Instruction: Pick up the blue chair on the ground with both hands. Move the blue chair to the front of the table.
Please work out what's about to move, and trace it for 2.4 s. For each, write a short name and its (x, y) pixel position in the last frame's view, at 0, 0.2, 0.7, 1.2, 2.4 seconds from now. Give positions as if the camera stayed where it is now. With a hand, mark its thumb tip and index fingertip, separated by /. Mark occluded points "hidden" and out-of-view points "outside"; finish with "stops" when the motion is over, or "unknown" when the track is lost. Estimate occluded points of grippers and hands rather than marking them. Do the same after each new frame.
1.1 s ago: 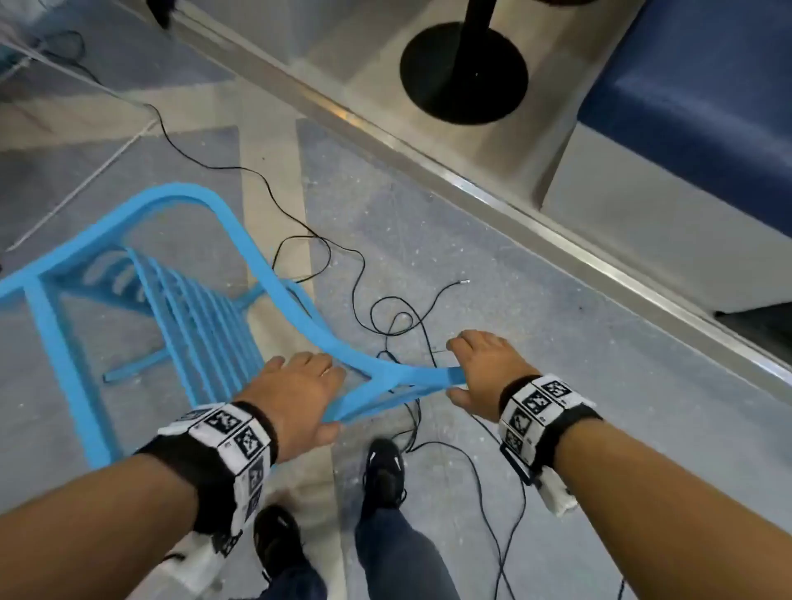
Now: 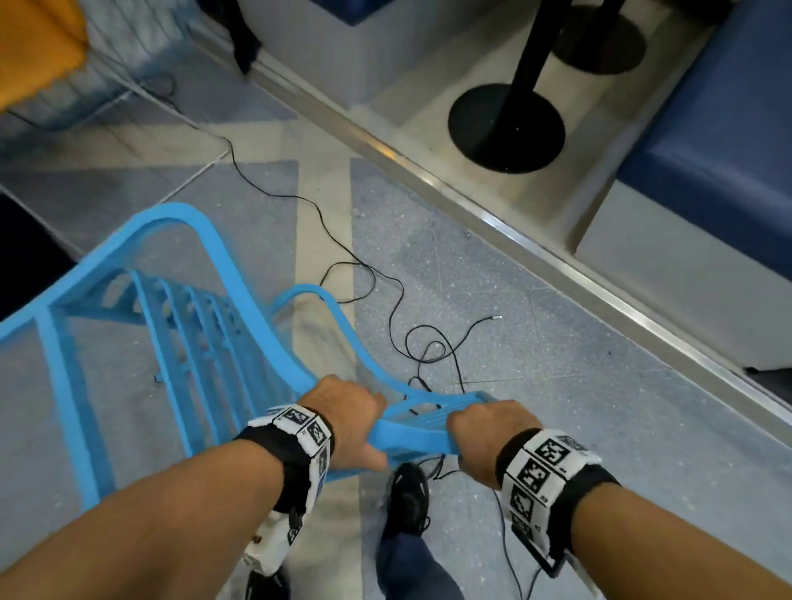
blue slatted chair: (217, 359) (98, 408) outside outside outside
left hand: (388, 458)/(371, 425) (308, 521)/(290, 479) outside outside outside
right hand: (463, 438)/(455, 425) (396, 505)/(392, 487) unknown

